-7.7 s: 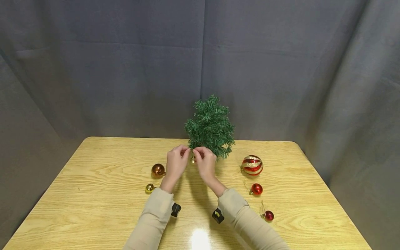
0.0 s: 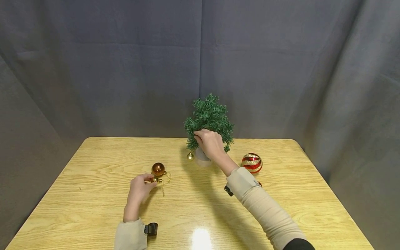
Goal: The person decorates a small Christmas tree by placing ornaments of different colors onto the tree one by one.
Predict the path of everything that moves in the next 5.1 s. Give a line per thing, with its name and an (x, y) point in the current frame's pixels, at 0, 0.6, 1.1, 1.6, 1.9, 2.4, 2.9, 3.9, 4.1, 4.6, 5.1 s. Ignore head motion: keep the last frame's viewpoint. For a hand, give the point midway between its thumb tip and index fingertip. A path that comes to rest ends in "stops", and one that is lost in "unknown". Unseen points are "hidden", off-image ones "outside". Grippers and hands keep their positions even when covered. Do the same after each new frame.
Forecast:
small shiny yellow-gold ball ornament: hidden (160, 168) (165, 162) (169, 156) (172, 153) (175, 151) (177, 150) (180, 151) (183, 149) (185, 144) (185, 141)

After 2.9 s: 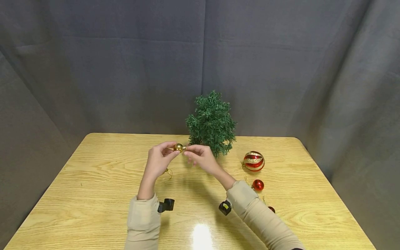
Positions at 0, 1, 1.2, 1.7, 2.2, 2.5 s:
small shiny yellow-gold ball ornament: (179, 148) (182, 149) (185, 147) (186, 142) (187, 139) (187, 138)
left hand: (180, 146) (184, 147) (187, 146) (189, 141) (190, 138) (190, 137)
right hand: (187, 150) (195, 139) (195, 135) (195, 129) (196, 127) (199, 127)

